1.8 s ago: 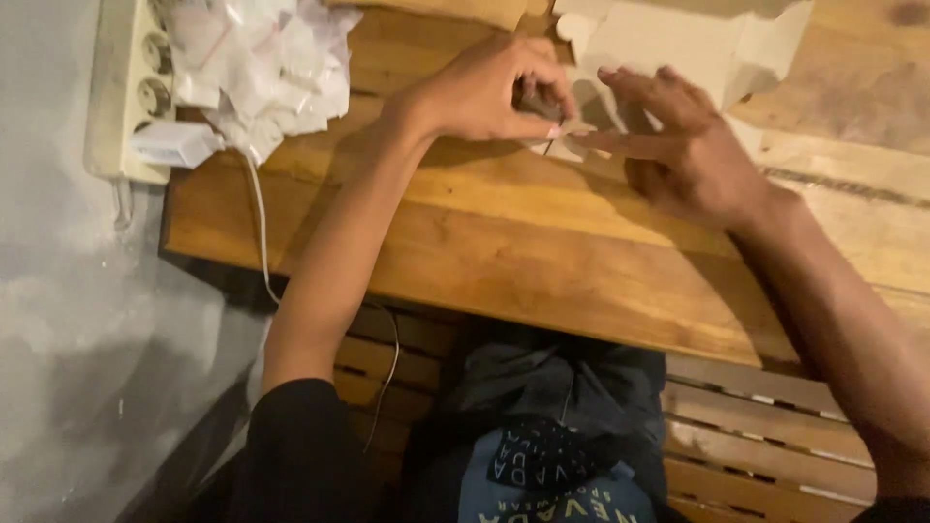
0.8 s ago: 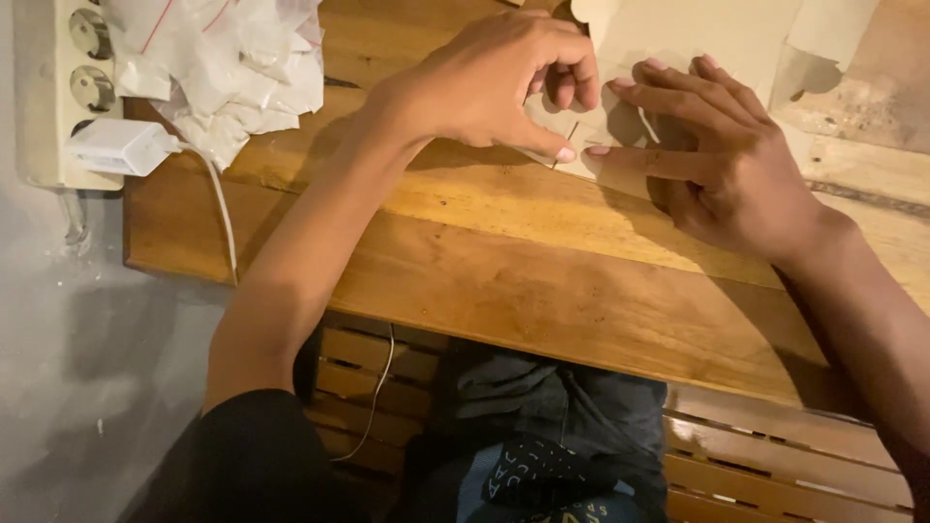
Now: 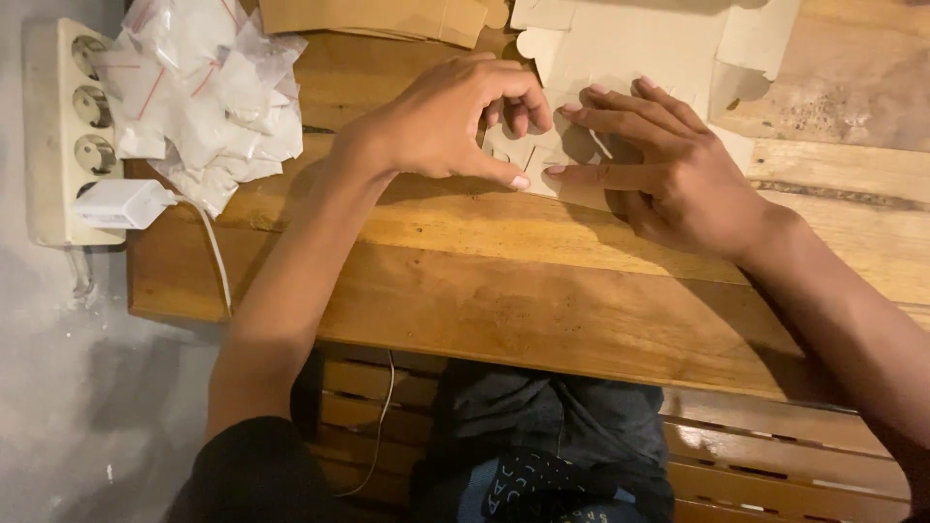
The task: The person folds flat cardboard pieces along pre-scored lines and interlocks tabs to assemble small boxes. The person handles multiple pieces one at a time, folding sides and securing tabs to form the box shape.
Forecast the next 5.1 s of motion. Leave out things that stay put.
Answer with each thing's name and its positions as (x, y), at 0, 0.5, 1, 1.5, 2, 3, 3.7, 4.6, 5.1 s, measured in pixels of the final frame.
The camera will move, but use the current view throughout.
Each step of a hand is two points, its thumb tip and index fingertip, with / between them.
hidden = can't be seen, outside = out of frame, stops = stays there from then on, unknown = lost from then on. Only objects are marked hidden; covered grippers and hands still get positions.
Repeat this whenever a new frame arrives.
die-cut cardboard box blank, white on one side and brown on the other: (636, 61) (643, 57) (642, 56) (640, 56) (641, 55) (641, 57) (649, 61) (643, 89) (666, 90)
left hand: (522, 189)/(537, 136) (535, 164)/(537, 141) (523, 181)/(539, 142) (522, 192)/(541, 134) (540, 152)/(540, 136) (529, 177)/(539, 142) (586, 194)/(528, 152) (554, 207)/(583, 168) (584, 230)/(561, 212)
right hand: (616, 176)/(554, 175) (617, 176)/(554, 172) (614, 175)/(552, 172) (616, 176)/(554, 175) (614, 172)/(555, 175) (612, 177)/(556, 172) (650, 186)/(634, 143) (661, 234)/(638, 197) (717, 223)/(742, 266)

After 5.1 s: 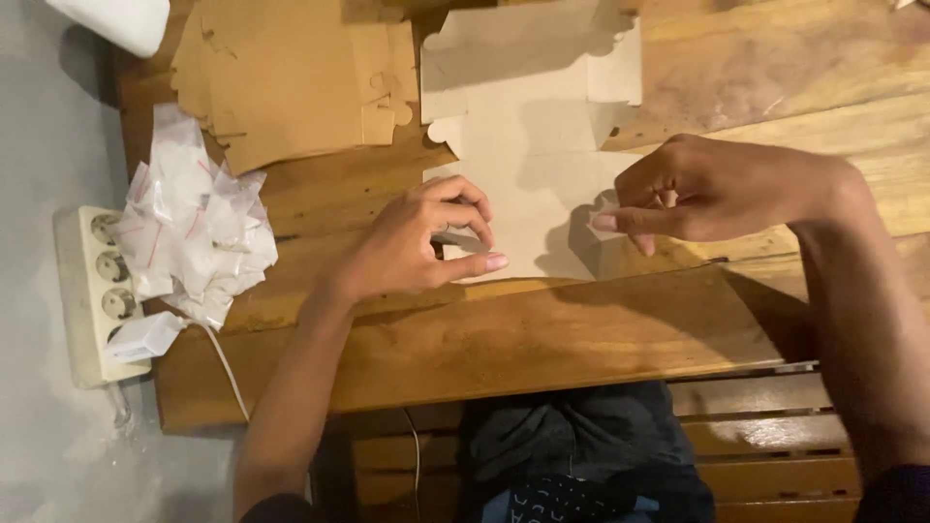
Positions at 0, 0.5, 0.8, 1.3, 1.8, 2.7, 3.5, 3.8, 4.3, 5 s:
die-cut cardboard box blank, white on one side and brown on the other: (529, 142) (533, 147) (531, 155) (525, 155) (520, 171) (515, 183) (521, 188) stops
left hand: (499, 266)/(483, 256) (596, 337)/(597, 236) (598, 339)/(604, 243) (598, 340)/(578, 221) (586, 305)/(570, 267) (571, 290)/(565, 234) (571, 290)/(566, 208) stops
right hand: (610, 231)/(649, 260) (658, 274)/(660, 222) (648, 254)/(653, 204) (609, 226)/(589, 215) (639, 184)/(645, 137) (596, 227)/(543, 124) (587, 275)/(526, 133) (589, 226)/(544, 133) (581, 300)/(536, 122) (610, 210)/(548, 102)

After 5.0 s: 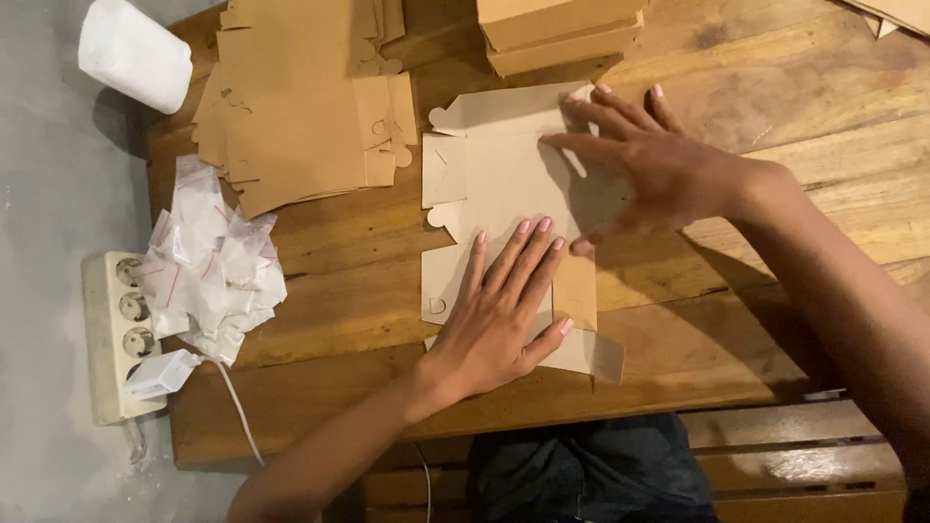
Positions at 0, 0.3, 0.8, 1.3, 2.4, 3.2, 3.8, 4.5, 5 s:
die-cut cardboard box blank, white on one side and brown on the other: (519, 221) (518, 221) (520, 220) (519, 221) (517, 222) (517, 221) (512, 228) (504, 232) (498, 237)
left hand: (570, 323)/(563, 242) (570, 322)/(561, 240) (570, 322)/(563, 241) (570, 322)/(561, 240) (570, 321)/(563, 242) (573, 325)/(561, 241) (560, 316)/(555, 249) (437, 291)/(408, 268) (449, 264)/(448, 266)
right hand: (607, 240)/(541, 139) (574, 285)/(536, 134) (578, 315)/(527, 152) (588, 265)/(569, 91) (588, 266)/(559, 113) (581, 310)/(526, 159) (575, 295)/(533, 134) (531, 329)/(474, 222) (505, 280)/(465, 225)

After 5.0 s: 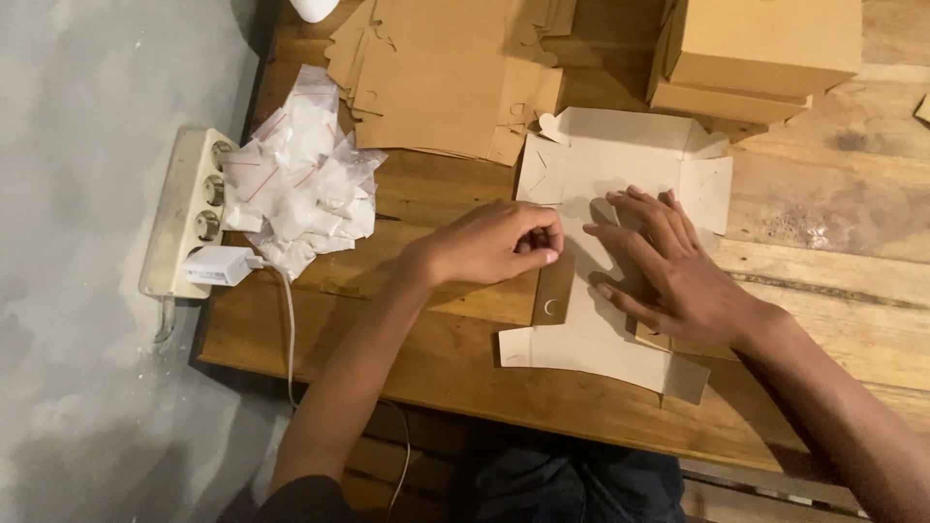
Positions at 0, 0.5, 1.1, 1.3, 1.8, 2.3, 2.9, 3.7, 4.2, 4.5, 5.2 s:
left hand: (552, 258)/(549, 260) (547, 264)/(547, 237) (538, 327)/(561, 220) (542, 287)/(558, 215) (546, 295)/(550, 238) (544, 318)/(557, 235) (550, 244)/(551, 231) (543, 281)/(552, 239) (544, 285)/(553, 241) (540, 308)/(553, 243) (546, 281)/(552, 239)
right hand: (605, 291)/(587, 227) (609, 287)/(567, 262) (606, 289)/(567, 260) (609, 288)/(569, 260) stops

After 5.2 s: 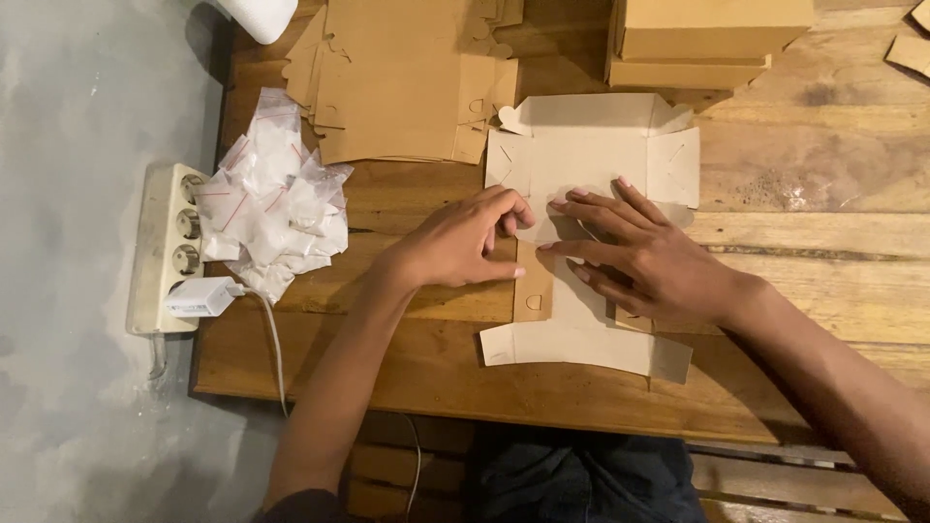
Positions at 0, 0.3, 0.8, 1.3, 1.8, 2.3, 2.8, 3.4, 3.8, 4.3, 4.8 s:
die-cut cardboard box blank, white on one side and brown on the other: (587, 234) (588, 233) (591, 235) (611, 231) (583, 158) (565, 256) (583, 270) (550, 272) (540, 270) stops
left hand: (521, 276)/(524, 232) (521, 299)/(525, 233) (518, 257)/(554, 207) (517, 255)/(528, 246) (470, 151)/(456, 140) (502, 190)/(481, 180) (580, 251)/(562, 174) (612, 281)/(589, 197) (604, 285)/(585, 196) (594, 274)/(583, 196) (595, 270)/(582, 197)
right hand: (582, 281)/(543, 248) (581, 279)/(542, 251) (598, 267)/(555, 245) (742, 270)/(643, 263) (741, 238)/(682, 220) (670, 228)/(684, 274) (656, 210)/(650, 200) (641, 266)/(632, 245) (677, 256)/(675, 203) (640, 281)/(672, 178) (583, 311)/(609, 192)

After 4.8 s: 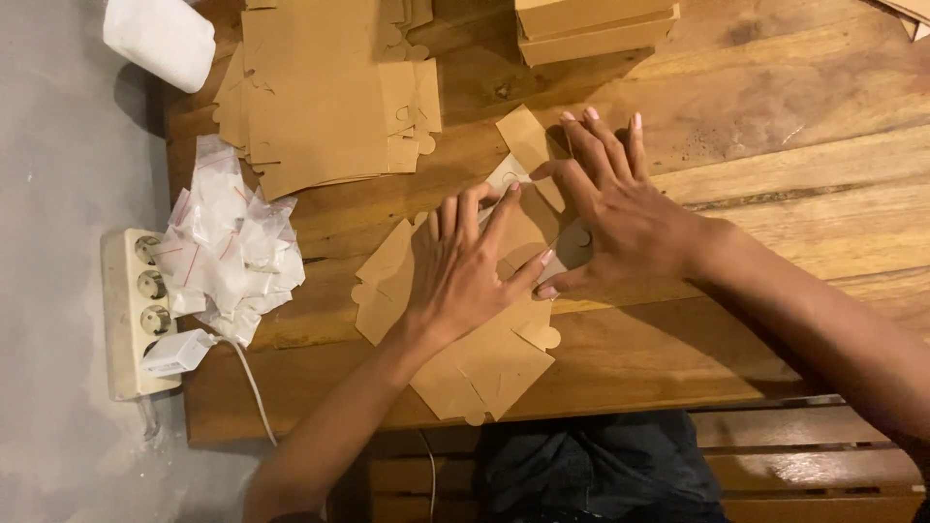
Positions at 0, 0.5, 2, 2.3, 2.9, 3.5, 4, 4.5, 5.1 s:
die-cut cardboard box blank, white on one side and brown on the other: (488, 267) (488, 268) (520, 254) (521, 260) (521, 249) (540, 231) stops
left hand: (544, 256)/(517, 187) (544, 255)/(515, 185) (566, 292)/(589, 237) (563, 318)/(595, 257) (553, 262)/(550, 252) (575, 280)/(570, 262) (576, 301)/(590, 286) (578, 298)/(594, 283) (576, 293)/(593, 283)
right hand: (539, 300)/(544, 175) (613, 245)/(593, 106) (602, 426)/(557, 334) (626, 276)/(597, 260) (556, 235)/(521, 191) (551, 211)/(542, 186) (617, 331)/(551, 187) (625, 299)/(553, 183) (619, 284)/(556, 174)

